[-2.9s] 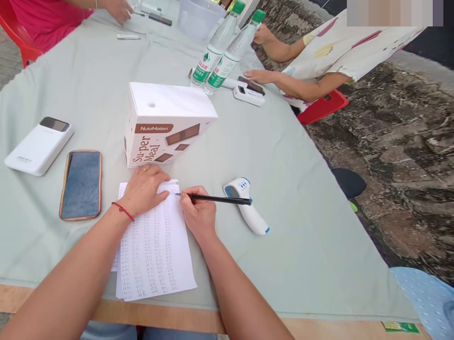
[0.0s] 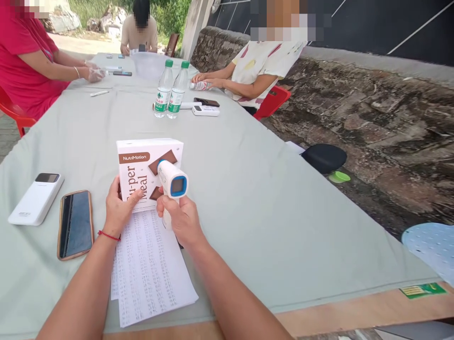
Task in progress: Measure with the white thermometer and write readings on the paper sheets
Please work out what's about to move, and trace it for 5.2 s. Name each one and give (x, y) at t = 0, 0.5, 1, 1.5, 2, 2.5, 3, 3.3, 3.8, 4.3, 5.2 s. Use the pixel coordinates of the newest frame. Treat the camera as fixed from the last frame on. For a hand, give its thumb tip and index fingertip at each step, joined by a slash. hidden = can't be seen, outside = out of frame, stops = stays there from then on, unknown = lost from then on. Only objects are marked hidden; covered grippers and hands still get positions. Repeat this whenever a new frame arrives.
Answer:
black pen: (179, 244) (179, 244) (179, 244) (179, 244) (179, 244) (174, 224) (186, 217) (183, 217) stops
white and blue infrared thermometer: (172, 189) (180, 188) (236, 190) (266, 245) (215, 211) (220, 217) stops
white Super Meal box: (148, 175) (148, 172) (115, 159) (127, 161) (135, 167) stops
left hand: (143, 190)/(131, 180) (144, 192)/(130, 179) (125, 179)/(106, 171) (121, 183)/(103, 180) (155, 210)/(157, 203) (159, 215)/(160, 206) stops
right hand: (161, 197)/(157, 200) (166, 202)/(164, 203) (209, 209)/(199, 212) (235, 265)/(224, 253) (202, 216)/(206, 209) (189, 209)/(184, 200) (173, 211)/(175, 210) (172, 215)/(175, 218) stops

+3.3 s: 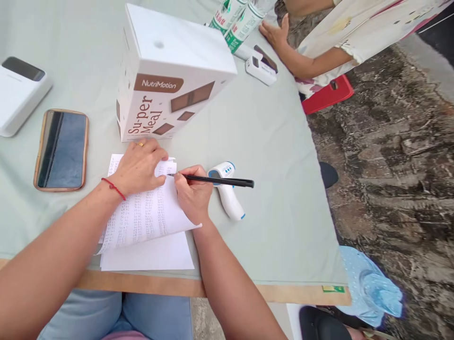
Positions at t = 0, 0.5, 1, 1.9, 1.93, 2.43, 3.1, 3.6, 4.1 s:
black pen: (211, 179) (208, 180) (208, 180) (209, 179) (209, 179) (210, 180) (201, 188) (205, 203) (205, 203)
white and blue infrared thermometer: (228, 191) (228, 191) (228, 191) (228, 191) (228, 191) (228, 191) (228, 191) (228, 191) (235, 153)
white Super Meal box: (170, 79) (170, 79) (170, 79) (170, 79) (170, 79) (170, 79) (170, 79) (170, 79) (158, 68)
left hand: (161, 175)/(164, 162) (160, 174)/(164, 163) (160, 172)/(163, 163) (160, 172)/(163, 163) (159, 172)/(163, 163) (159, 171)/(163, 162) (159, 171)/(161, 161) (141, 139)/(138, 132) (138, 106)/(110, 77)
right hand: (178, 175)/(180, 179) (176, 175)/(178, 179) (176, 175)/(179, 180) (178, 175)/(180, 179) (178, 175)/(180, 179) (179, 175)/(181, 179) (194, 170)/(189, 161) (195, 171)/(195, 153) (222, 169)/(224, 162)

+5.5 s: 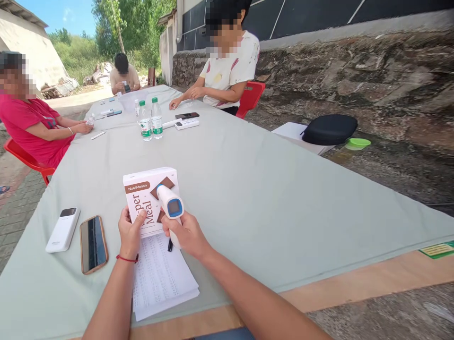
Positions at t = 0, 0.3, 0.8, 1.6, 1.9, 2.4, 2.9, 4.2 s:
black pen: (171, 243) (171, 243) (171, 243) (164, 228) (171, 222) (169, 223) (165, 225) (170, 224)
white and blue infrared thermometer: (170, 208) (174, 208) (197, 195) (211, 208) stops
white Super Meal box: (150, 199) (143, 197) (123, 194) (136, 191) stops
left hand: (143, 211)/(137, 205) (138, 209)/(133, 205) (123, 206)/(111, 201) (126, 209)/(117, 211) (158, 227)/(159, 223) (162, 233)/(165, 225) stops
right hand: (164, 219)/(166, 226) (166, 220)/(168, 226) (198, 203)/(199, 194) (185, 221)/(182, 224) (176, 217)/(178, 216) (171, 224)/(173, 224) (170, 226)/(172, 228) (171, 226)/(173, 228)

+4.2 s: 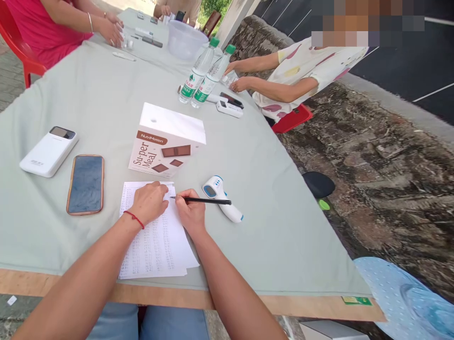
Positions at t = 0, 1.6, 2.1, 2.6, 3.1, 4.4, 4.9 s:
black pen: (201, 199) (161, 210) stops
white and blue infrared thermometer: (222, 199) (214, 183) (235, 177) (173, 199) (174, 201) (212, 196) (208, 183)
white Super Meal box: (166, 142) (157, 135) (161, 150) (154, 159) (157, 160) (160, 157) (163, 150)
left hand: (162, 200)/(165, 195) (142, 148)/(130, 131) (135, 153)/(129, 151) (132, 166)/(126, 157) (137, 169)/(127, 156) (138, 166)/(129, 158) unknown
right hand: (178, 198)/(178, 200) (205, 191)/(206, 178) (214, 185)/(204, 180) (165, 205)/(163, 218) (164, 204)/(158, 215) (193, 204)/(185, 197) (203, 190)/(205, 182)

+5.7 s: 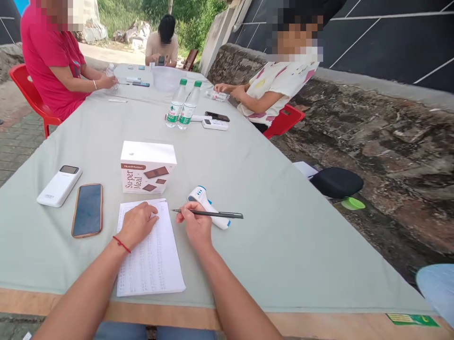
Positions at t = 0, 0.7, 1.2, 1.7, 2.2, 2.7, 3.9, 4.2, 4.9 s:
black pen: (209, 213) (188, 213) (187, 214) (190, 214) (189, 214) (189, 214) (192, 214) (197, 216) (180, 229)
white and blue infrared thermometer: (209, 207) (209, 207) (209, 207) (209, 207) (209, 207) (209, 207) (209, 207) (209, 207) (200, 200)
left hand: (153, 215)/(155, 212) (159, 224)/(162, 219) (159, 224)/(162, 222) (160, 224)/(162, 220) (160, 223)/(162, 220) (159, 223)/(161, 220) (160, 223)/(162, 220) (160, 223)/(162, 219) (139, 192)/(131, 189)
right hand: (182, 207)/(183, 208) (169, 216)/(170, 218) (169, 217)/(169, 219) (171, 216)/(171, 218) (170, 217)/(170, 218) (171, 217)/(171, 219) (171, 217)/(172, 218) (174, 215)/(174, 216) (193, 208)/(198, 194)

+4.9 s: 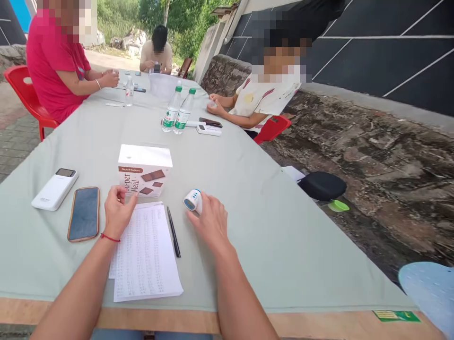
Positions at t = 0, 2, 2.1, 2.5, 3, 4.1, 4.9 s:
black pen: (173, 231) (173, 231) (173, 231) (173, 231) (173, 231) (193, 222) (188, 221)
white and blue infrared thermometer: (196, 203) (156, 209) (154, 214) (189, 221) (204, 213) (207, 222) (207, 222)
white Super Meal box: (144, 171) (149, 191) (150, 192) (150, 191) (138, 173) (148, 169) (148, 169)
left hand: (137, 196)/(128, 193) (138, 199)/(132, 189) (138, 199)/(132, 189) (137, 201)/(131, 189) (124, 191)/(111, 174) (157, 226)/(158, 221) (157, 226)/(159, 222)
right hand: (189, 211)/(194, 197) (151, 210)/(154, 221) (150, 213)/(153, 222) (178, 229)/(177, 217) (194, 218)/(197, 214) (169, 217)/(168, 217) (167, 215)/(167, 216)

